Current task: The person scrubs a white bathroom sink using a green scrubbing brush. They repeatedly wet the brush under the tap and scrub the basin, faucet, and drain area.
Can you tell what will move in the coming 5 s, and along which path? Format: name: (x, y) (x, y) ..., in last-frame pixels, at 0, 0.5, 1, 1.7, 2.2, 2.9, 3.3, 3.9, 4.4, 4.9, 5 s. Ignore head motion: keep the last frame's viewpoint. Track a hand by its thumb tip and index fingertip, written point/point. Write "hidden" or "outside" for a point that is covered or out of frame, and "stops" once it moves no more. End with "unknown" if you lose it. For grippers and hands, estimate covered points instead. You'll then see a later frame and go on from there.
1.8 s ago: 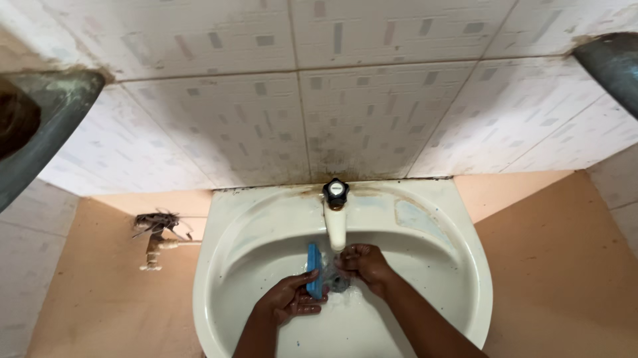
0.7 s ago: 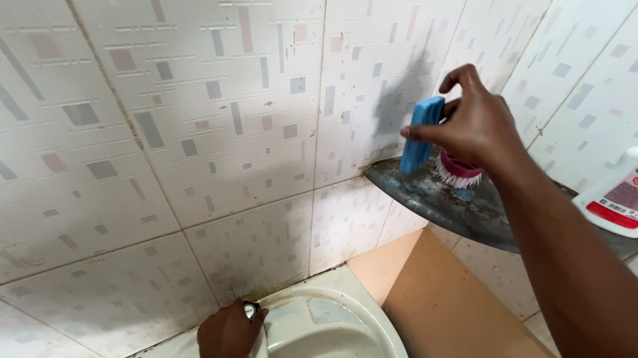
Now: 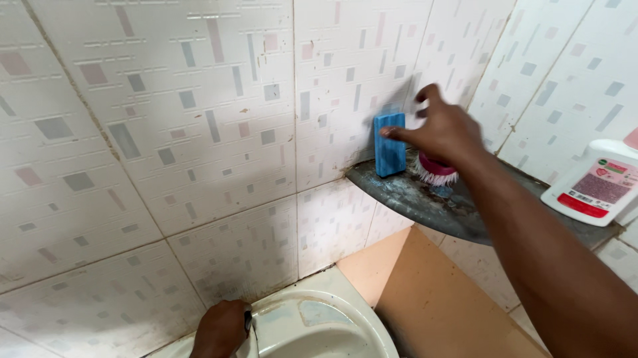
black scrubbing brush with green bristles: hidden outside outside outside outside outside outside outside outside (350, 327) (353, 308)
black tap knob with white cap: (246, 318) hidden hidden hidden (252, 322) (252, 322) (252, 322) (264, 306) (265, 314) (254, 325) (254, 325)
left hand: (244, 320)/(247, 318) (266, 314)/(265, 308) outside outside outside/(193, 357) outside outside (283, 300)/(260, 300) (272, 318)/(275, 313) outside outside
right hand: (383, 136)/(424, 98) outside/(139, 335) outside outside outside outside outside outside outside (356, 350)/(352, 306) (355, 330)/(356, 287)

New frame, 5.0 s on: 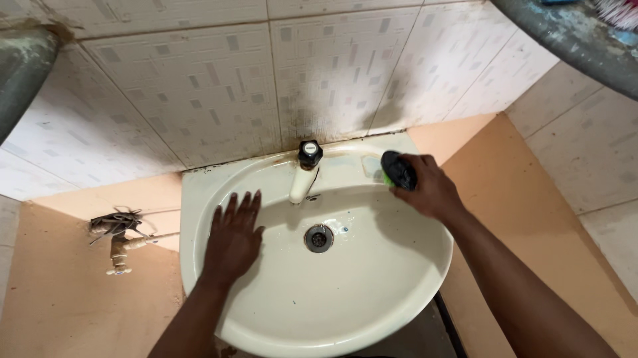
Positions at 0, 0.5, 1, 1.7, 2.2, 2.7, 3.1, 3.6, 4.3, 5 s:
black scrubbing brush with green bristles: (400, 171) (378, 157) (367, 170) (376, 159) (385, 162) (357, 165) (369, 169) (362, 171) (368, 178) (376, 187)
left hand: (260, 227)/(256, 194) (226, 234)/(210, 202) (253, 214)/(238, 185) (266, 197)/(247, 173) stops
right hand: (391, 192)/(401, 156) (369, 177)/(385, 143) (363, 185)/(373, 154) (367, 179)/(383, 146) (377, 181)/(387, 148) (355, 185)/(360, 150) (366, 186)/(375, 154) (361, 192)/(364, 160) (367, 199)/(369, 168) (376, 206)/(377, 175)

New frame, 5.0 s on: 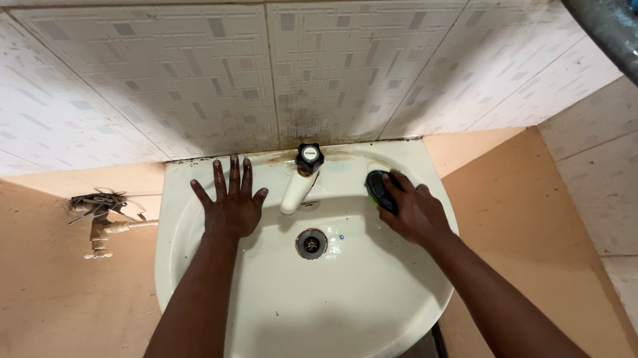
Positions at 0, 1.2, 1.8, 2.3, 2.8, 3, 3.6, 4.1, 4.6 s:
black scrubbing brush with green bristles: (384, 192) (372, 173) (377, 183) (379, 184) (378, 187) (375, 180) (372, 173) (373, 176) (377, 182)
right hand: (380, 214)/(387, 179) (375, 200)/(376, 163) (377, 210)/(379, 171) (381, 211)/(382, 171) (381, 215)/(382, 172) (380, 208)/(380, 168) (376, 201)/(376, 161) (377, 204)/(378, 164) (376, 209)/(382, 168)

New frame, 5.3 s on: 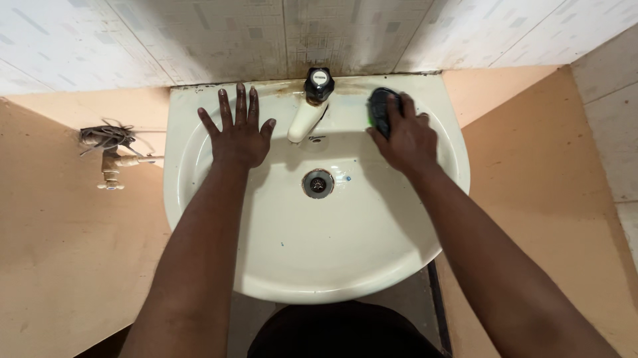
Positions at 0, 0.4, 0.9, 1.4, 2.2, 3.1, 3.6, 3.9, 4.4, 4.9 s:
black scrubbing brush with green bristles: (385, 111) (382, 111) (419, 125) (423, 136) (413, 122) (384, 113) (349, 106) (369, 98) (371, 96) (379, 91)
right hand: (372, 134)/(394, 98) (368, 133)/(389, 97) (405, 146)/(425, 108) (407, 156)/(427, 122) (402, 145)/(417, 109) (371, 135)/(388, 101) (338, 126)/(357, 90) (365, 119)/(383, 80) (353, 116)/(381, 82) (359, 111)/(389, 82)

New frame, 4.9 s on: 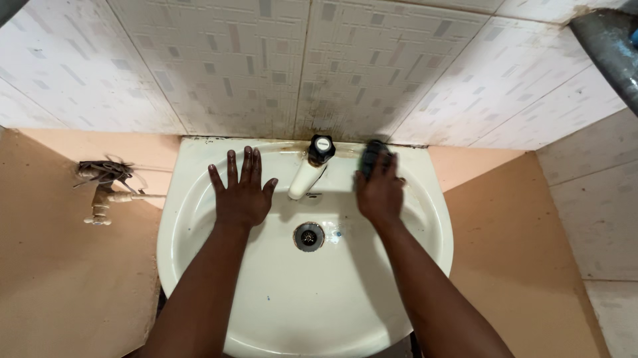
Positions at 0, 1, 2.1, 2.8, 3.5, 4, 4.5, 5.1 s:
black scrubbing brush with green bristles: (374, 161) (349, 163) (390, 163) (377, 165) (421, 212) (412, 191) (422, 209) (390, 261)
left hand: (272, 182)/(253, 153) (273, 183)/(255, 154) (274, 183)/(256, 153) (271, 183)/(254, 154) (275, 181)/(259, 151) (274, 185)/(257, 154) (272, 181)/(257, 151) (269, 197)/(254, 166)
right hand: (355, 176)/(383, 154) (345, 182)/(353, 150) (390, 185)/(380, 167) (376, 188)/(369, 169) (413, 229)/(418, 204) (406, 214)/(408, 187) (415, 233)/(418, 204) (396, 276)/(397, 270)

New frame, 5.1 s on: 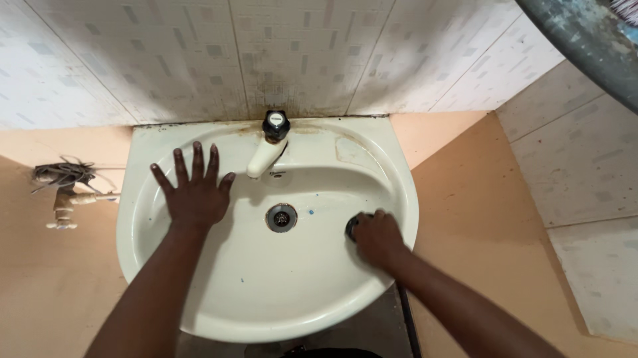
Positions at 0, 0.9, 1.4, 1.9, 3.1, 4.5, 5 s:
black scrubbing brush with green bristles: (360, 229) (347, 247) (341, 242) (355, 241) (330, 290) (328, 280) (283, 289)
left hand: (231, 176)/(212, 146) (228, 240)/(221, 206) (234, 246)/(227, 214) (248, 269)/(242, 236) (252, 270)/(247, 238) (250, 266)/(239, 232) (250, 264)/(237, 233)
right hand: (366, 242)/(368, 237) (350, 268)/(357, 248) (340, 263)/(342, 243) (353, 263)/(362, 241) (328, 302)/(316, 286) (334, 292)/(310, 279) (289, 301)/(272, 285)

